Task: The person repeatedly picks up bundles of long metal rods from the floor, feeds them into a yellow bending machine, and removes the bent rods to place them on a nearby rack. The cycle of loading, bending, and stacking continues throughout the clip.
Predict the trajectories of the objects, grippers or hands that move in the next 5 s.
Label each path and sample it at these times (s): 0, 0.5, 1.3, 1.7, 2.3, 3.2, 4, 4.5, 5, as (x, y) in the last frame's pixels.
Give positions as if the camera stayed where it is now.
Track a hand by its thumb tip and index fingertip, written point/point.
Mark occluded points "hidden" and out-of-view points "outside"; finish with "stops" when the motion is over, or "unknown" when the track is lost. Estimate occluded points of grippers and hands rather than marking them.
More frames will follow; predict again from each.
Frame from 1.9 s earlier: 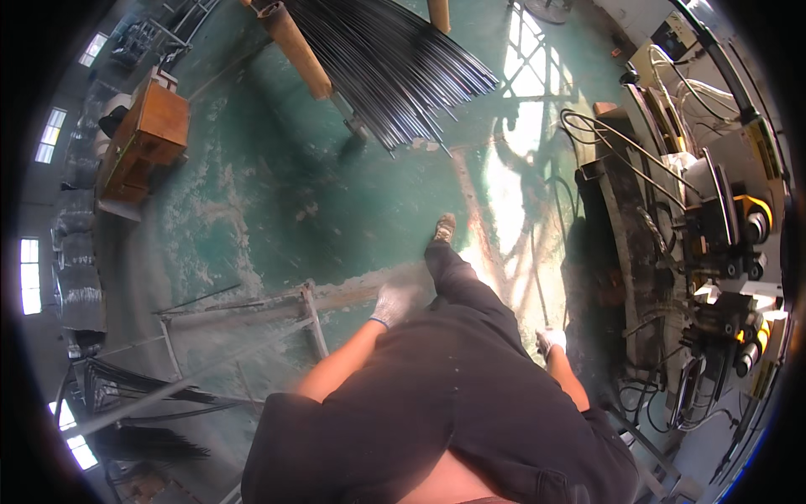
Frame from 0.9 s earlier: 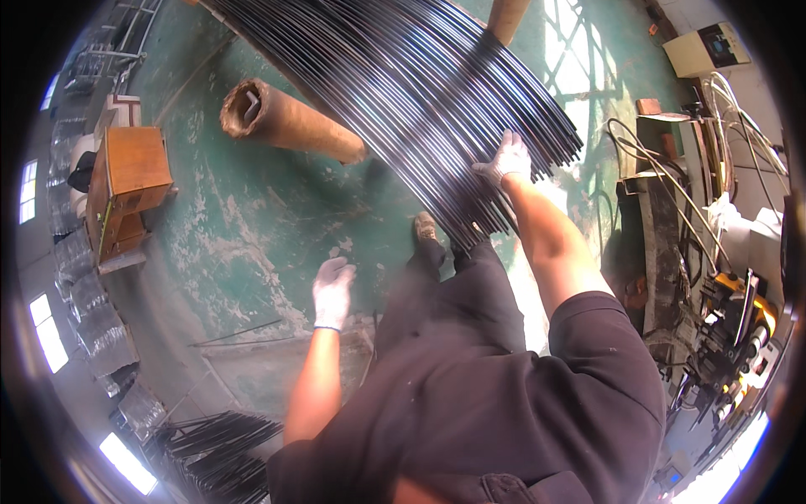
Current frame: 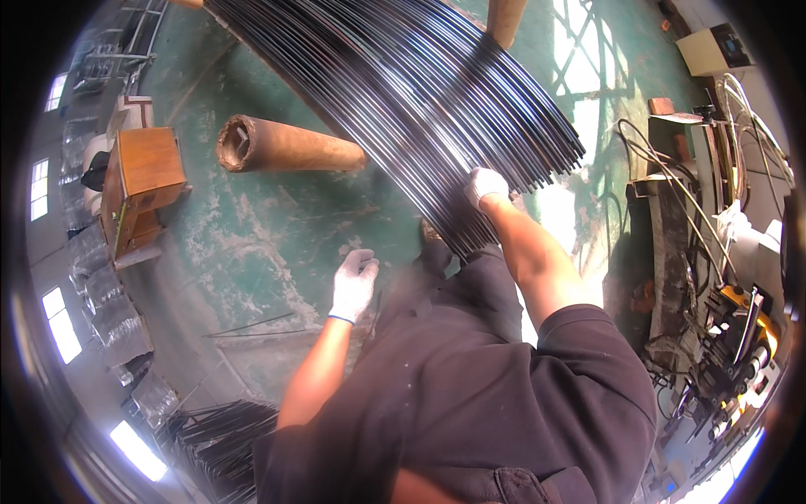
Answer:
bundle of long dark metal rods: (397, 94) (410, 106) (451, 234) (576, 309) (709, 366) (742, 327) (738, 314) (736, 312) (730, 352)
left hand: (373, 263)/(369, 252) (394, 282)/(393, 272) (400, 132)/(414, 139) (555, 220)/(564, 215) (772, 308)/(774, 303) (767, 187)/(766, 191) (755, 177)/(755, 182) (753, 174)/(754, 175) (759, 186)/(759, 192)
right hand: (472, 184)/(474, 183) (468, 184)/(470, 185) (555, 439)/(563, 438) (610, 400)/(607, 409) (670, 401)/(672, 400) (719, 385)/(719, 382) (725, 376)/(722, 373) (721, 383)/(721, 376) (724, 390)/(725, 381)

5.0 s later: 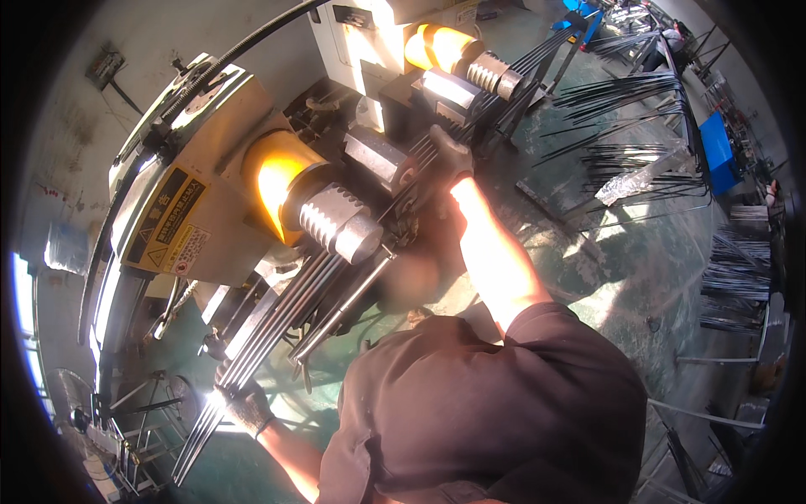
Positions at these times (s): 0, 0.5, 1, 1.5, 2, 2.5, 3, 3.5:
bundle of long dark metal rods: (384, 214) (387, 213) (329, 267) (284, 320) (263, 360) (294, 337) (366, 270) (366, 270)
left hand: (216, 382)/(217, 370) (235, 362)/(235, 350) (235, 370)/(239, 354) (208, 423)/(210, 408) (185, 473)/(182, 466) (184, 479)/(183, 469) (226, 461)/(234, 450) (341, 359)/(335, 356)
right hand: (434, 131)/(422, 143) (418, 144)/(415, 159) (414, 143)/(416, 151) (436, 137)/(440, 140) (425, 277)/(428, 276) (440, 300)/(439, 311) (457, 314)/(459, 301) (466, 230)/(469, 241)

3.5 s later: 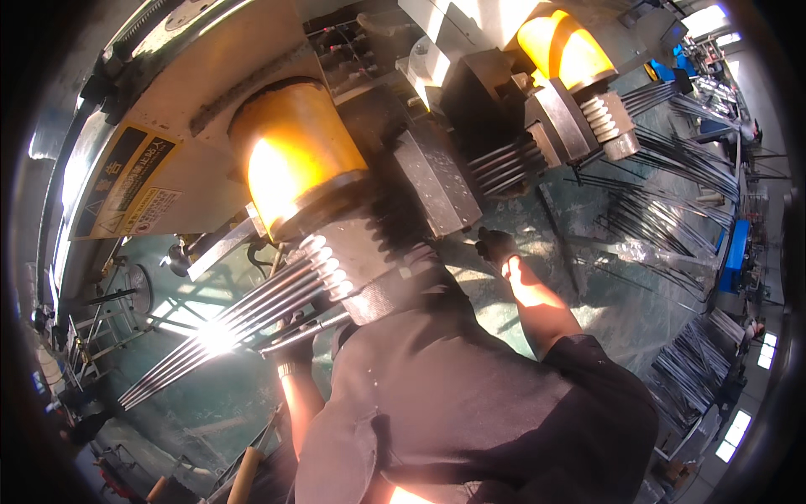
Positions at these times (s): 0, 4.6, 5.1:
bundle of long dark metal rods: (485, 174) (434, 148) (473, 165)
right hand: (481, 228)/(478, 240) outside unknown

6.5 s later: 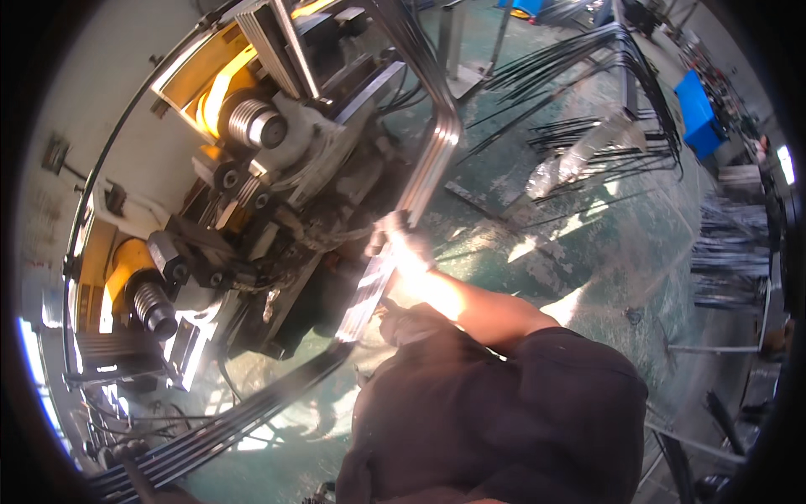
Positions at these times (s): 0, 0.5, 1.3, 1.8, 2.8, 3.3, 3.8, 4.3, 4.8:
bundle of long dark metal rods: (393, 246) (663, 205) (639, 60) (639, 60) hidden hidden hidden hidden hidden
left hand: (146, 464)/(121, 446) (363, 369)/(361, 373) (514, 223)/(507, 219) (514, 288)/(503, 289) (488, 473)/(488, 471) outside outside outside outside
right hand: (387, 211)/(381, 226) (630, 173)/(625, 185) (634, 83)/(637, 64) (622, 89)/(635, 85) (427, 363)/(419, 353) outside/(371, 500) outside outside outside

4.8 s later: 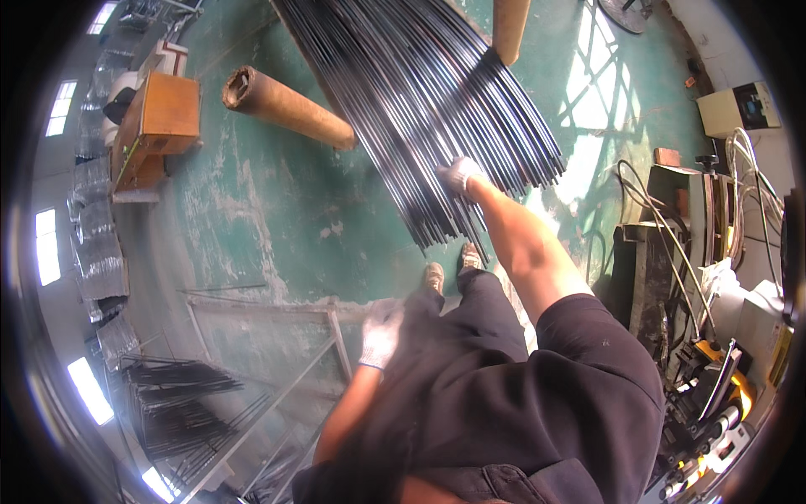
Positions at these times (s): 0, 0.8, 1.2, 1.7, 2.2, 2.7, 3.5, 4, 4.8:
bundle of long dark metal rods: (422, 113) (434, 226) (449, 254) (611, 425) (674, 434) (701, 390) (703, 375) (712, 376) (701, 392)
left hand: (399, 311)/(393, 303) (430, 200)/(448, 203) (470, 231)/(473, 238) (682, 354)/(688, 344) (766, 317)/(769, 314) (739, 291)/(737, 283) (743, 241)/(741, 246) (749, 244)/(749, 251) (742, 295)/(744, 291)
right hand: (446, 185)/(446, 174) (522, 473)/(527, 475) (528, 441)/(529, 443) (589, 466)/(590, 469) (632, 473)/(634, 468) (667, 451)/(668, 446) (680, 435)/(680, 431) (686, 444)/(687, 435) (689, 426)/(687, 426)

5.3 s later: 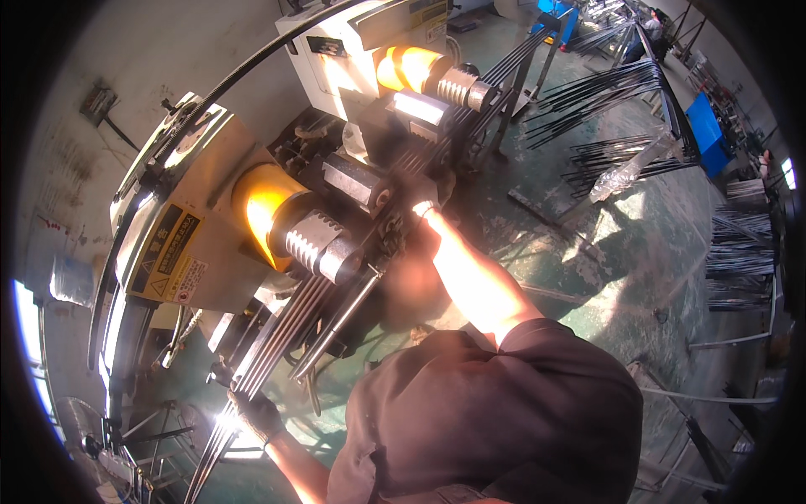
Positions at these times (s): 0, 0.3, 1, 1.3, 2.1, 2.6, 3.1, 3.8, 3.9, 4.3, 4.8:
bundle of long dark metal rods: (365, 239) (365, 234) (368, 232) (312, 309) (264, 385) (263, 390) (344, 291) stops
left hand: (243, 386)/(235, 380) (253, 373)/(249, 365) (276, 362)/(266, 352) (237, 404)/(244, 392) (199, 490)/(194, 487) (203, 497)/(199, 492) (231, 492)/(236, 480) (344, 390)/(340, 393) (339, 379)/(334, 378) (342, 379)/(334, 376) (375, 356)/(368, 354)
right hand: (390, 176)/(394, 183) (401, 157)/(396, 167) (428, 142)/(422, 145) (423, 151)/(417, 159) (424, 331)/(432, 338) (433, 332)/(438, 338) (406, 352)/(412, 350) (481, 279)/(486, 287) (481, 277)/(485, 282) (479, 287)/(490, 290) (481, 248)/(486, 255)

